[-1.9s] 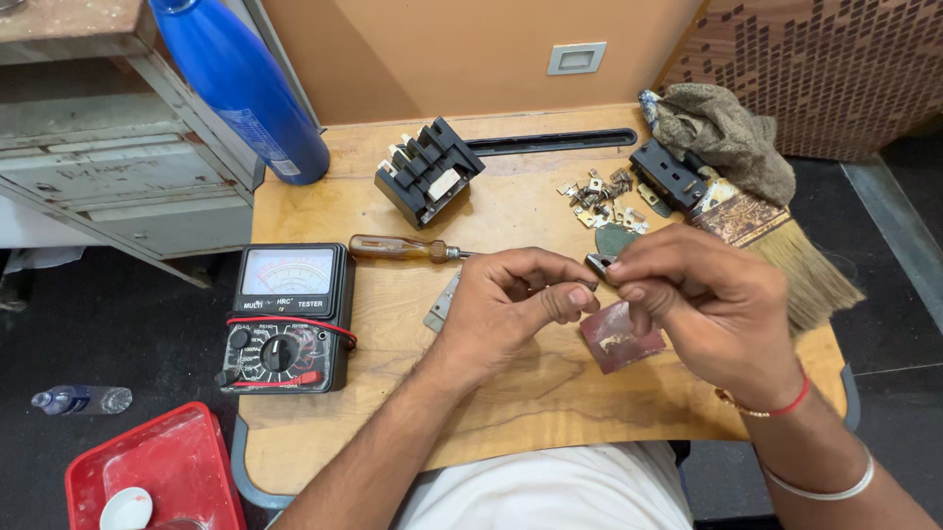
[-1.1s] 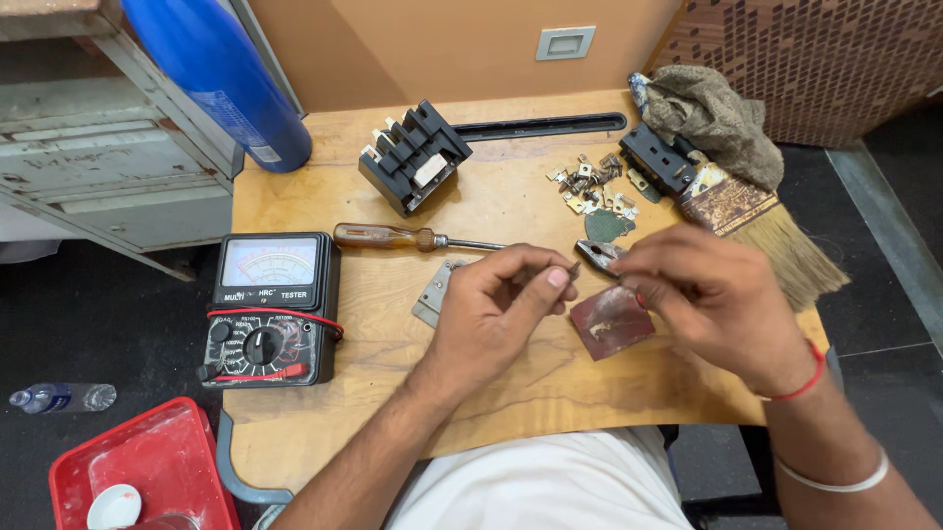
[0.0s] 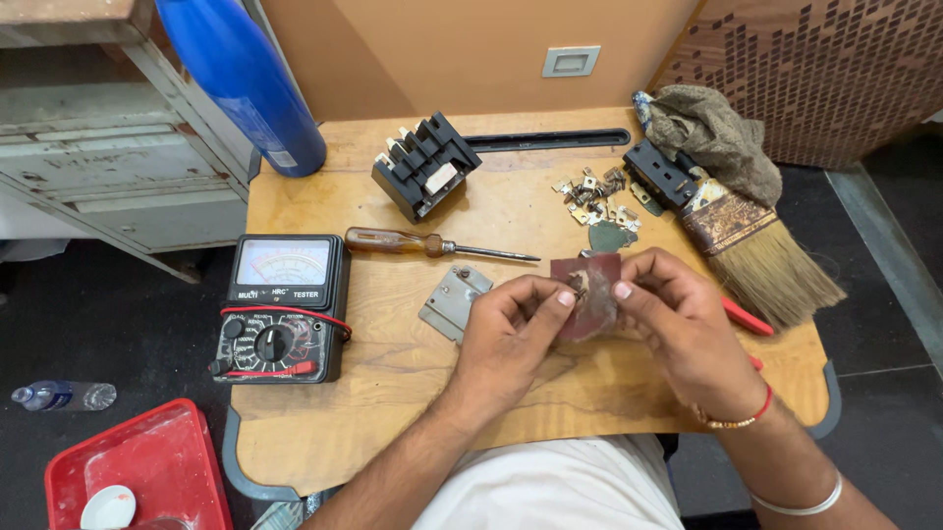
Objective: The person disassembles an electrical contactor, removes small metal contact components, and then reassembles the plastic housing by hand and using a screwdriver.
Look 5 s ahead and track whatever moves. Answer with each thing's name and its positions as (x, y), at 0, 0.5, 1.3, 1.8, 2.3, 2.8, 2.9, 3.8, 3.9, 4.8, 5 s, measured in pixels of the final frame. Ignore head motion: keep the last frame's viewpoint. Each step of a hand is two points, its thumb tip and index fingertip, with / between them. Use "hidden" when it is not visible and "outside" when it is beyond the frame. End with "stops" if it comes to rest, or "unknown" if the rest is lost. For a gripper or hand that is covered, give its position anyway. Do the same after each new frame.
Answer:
reddish-brown sandpaper piece: (588, 294) (602, 270) (616, 286) (619, 306) (626, 303) (651, 306) (652, 303) (633, 306) (624, 315) (626, 297) (631, 272)
small metal contact: (576, 290) hidden hidden hidden (595, 303) hidden hidden hidden hidden hidden hidden
left hand: (565, 300)/(575, 305) (578, 309)/(577, 301) (595, 314)/(598, 319) (592, 317)/(596, 321) (579, 307)/(588, 306) (610, 318)/(606, 319) (613, 313)/(609, 314) (610, 328)/(614, 317) (605, 316)/(606, 308) (613, 310)/(612, 306) (613, 314)/(617, 314)
right hand: (621, 285)/(617, 282) (622, 287)/(653, 244) (620, 292)/(611, 272) (618, 326)/(612, 292) (647, 312)/(642, 288) (646, 321)/(709, 259) (647, 330)/(690, 256) (640, 325)/(640, 271) (632, 327)/(625, 282) (633, 294)/(629, 259) (642, 290)/(637, 254)

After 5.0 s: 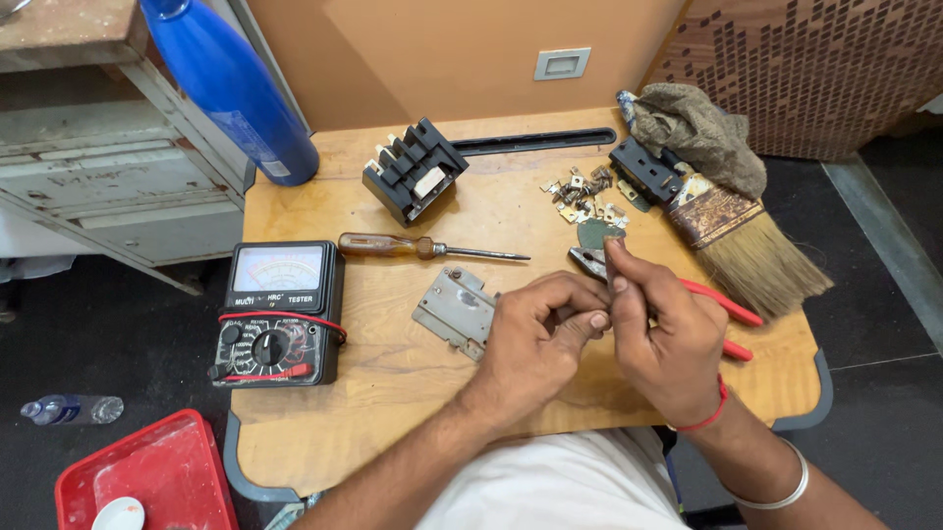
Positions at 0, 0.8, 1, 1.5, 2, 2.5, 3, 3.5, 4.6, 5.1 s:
reddish-brown sandpaper piece: (610, 272) (624, 280) (611, 306) (605, 302) (613, 282) (606, 288) (603, 299) (616, 299) (615, 303) (613, 293)
left hand: (597, 314)/(600, 314) (589, 307)/(595, 299) (587, 302)/(595, 300) (587, 302)/(597, 305) (597, 307)/(597, 317) (587, 293)/(588, 307) (590, 296)/(591, 310) (603, 297)/(603, 313) (591, 315)/(603, 294) (598, 310)/(602, 305)

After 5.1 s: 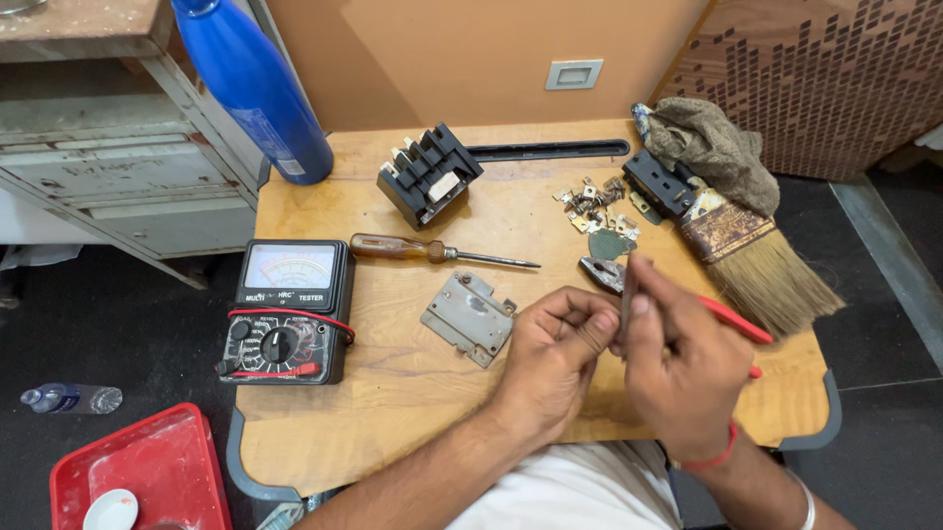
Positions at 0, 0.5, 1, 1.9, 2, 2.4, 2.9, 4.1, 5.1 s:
reddish-brown sandpaper piece: (628, 299) (612, 302) (606, 306) (634, 264) (636, 264) (656, 278) (626, 279) (648, 295) (631, 306)
left hand: (611, 316)/(614, 310) (598, 286)/(599, 292) (595, 289)/(598, 293) (601, 302)/(606, 288) (602, 305)/(609, 291) (591, 294)/(597, 280) (614, 306)/(613, 298) (608, 301)/(608, 285) (611, 303)/(611, 283)
right hand: (643, 303)/(643, 264) (623, 295)/(631, 256) (617, 301)/(621, 260) (623, 295)/(631, 285) (624, 297)/(633, 288) (666, 293)/(657, 274) (635, 280)/(630, 258) (666, 306)/(669, 255) (642, 306)/(632, 267)

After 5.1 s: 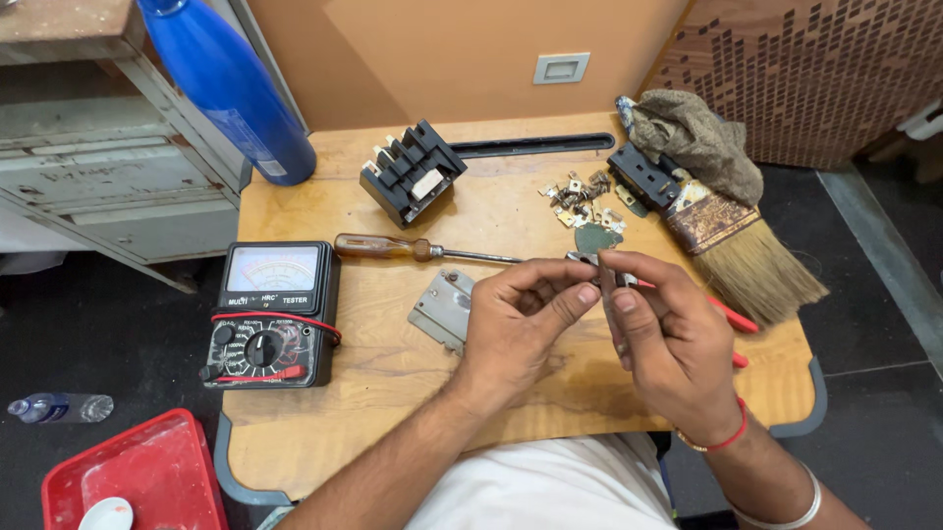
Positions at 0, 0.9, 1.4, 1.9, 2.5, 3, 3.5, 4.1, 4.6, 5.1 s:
reddish-brown sandpaper piece: (610, 299) (594, 279) (596, 283) (597, 273) (601, 272) (610, 274) (624, 268) (611, 267) (619, 269) (605, 282)
small metal contact: (600, 286) (594, 299) (591, 289) (595, 291) (599, 290) (606, 288) (614, 281) (609, 287) (619, 301) (602, 293)
left hand: (591, 297)/(591, 277) (585, 304)/(588, 290) (584, 292)/(584, 280) (586, 287)/(592, 279) (589, 286)/(596, 277) (598, 286)/(603, 274) (601, 280)/(605, 269) (598, 289)/(605, 278) (604, 297)/(610, 282) (591, 294)/(597, 286)
right hand: (621, 299)/(610, 261) (603, 271)/(588, 244) (604, 267)/(594, 242) (607, 264)/(598, 240) (609, 262)/(601, 237) (620, 261)/(613, 237) (637, 258)/(625, 234) (625, 256)/(614, 233) (630, 258)/(621, 236) (616, 265)/(607, 241)

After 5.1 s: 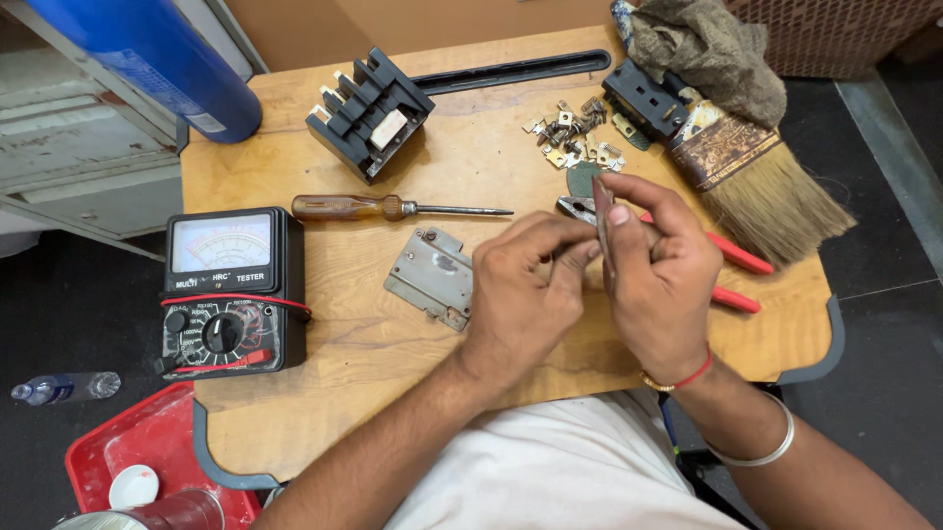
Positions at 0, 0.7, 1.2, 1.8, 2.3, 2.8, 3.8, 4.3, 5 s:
reddish-brown sandpaper piece: (604, 228) (601, 214) (664, 193) (609, 235) (603, 238) (609, 240) (591, 224) (590, 205) (585, 218)
small metal contact: (601, 243) (601, 248) (599, 225) (603, 238) (596, 242) (594, 242) (583, 227) (586, 231) (580, 223)
left hand: (588, 244)/(595, 234) (590, 245)/(596, 234) (589, 232)/(591, 212) (592, 252)/(591, 230) (585, 253)/(583, 231) (577, 244)/(582, 234) (573, 230)/(566, 223) (584, 232)/(569, 226) (573, 224)/(560, 218)
right hand: (617, 208)/(606, 179) (612, 201)/(601, 175) (690, 185)/(666, 149) (626, 221)/(620, 191) (621, 230)/(616, 200) (628, 227)/(617, 197) (609, 209)/(609, 180) (606, 203)/(604, 174) (605, 208)/(602, 184)

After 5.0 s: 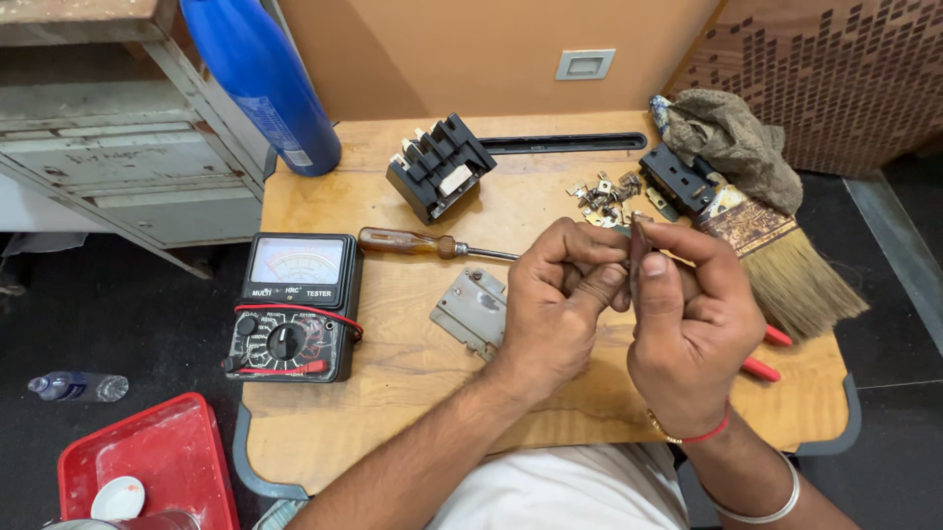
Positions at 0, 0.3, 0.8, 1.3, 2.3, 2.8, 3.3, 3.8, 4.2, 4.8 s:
reddish-brown sandpaper piece: (637, 262) (636, 261) (648, 255) (624, 263) (641, 263) (639, 257) (640, 257) (664, 268) (646, 267) (624, 267)
right hand: (655, 255)/(653, 236) (651, 254)/(654, 227) (670, 245)/(663, 228) (642, 255)/(646, 224) (658, 256)/(658, 228) (652, 253)/(649, 227) (654, 251)/(658, 223) (677, 264)/(674, 242) (666, 261)/(661, 234) (639, 266)/(638, 237)

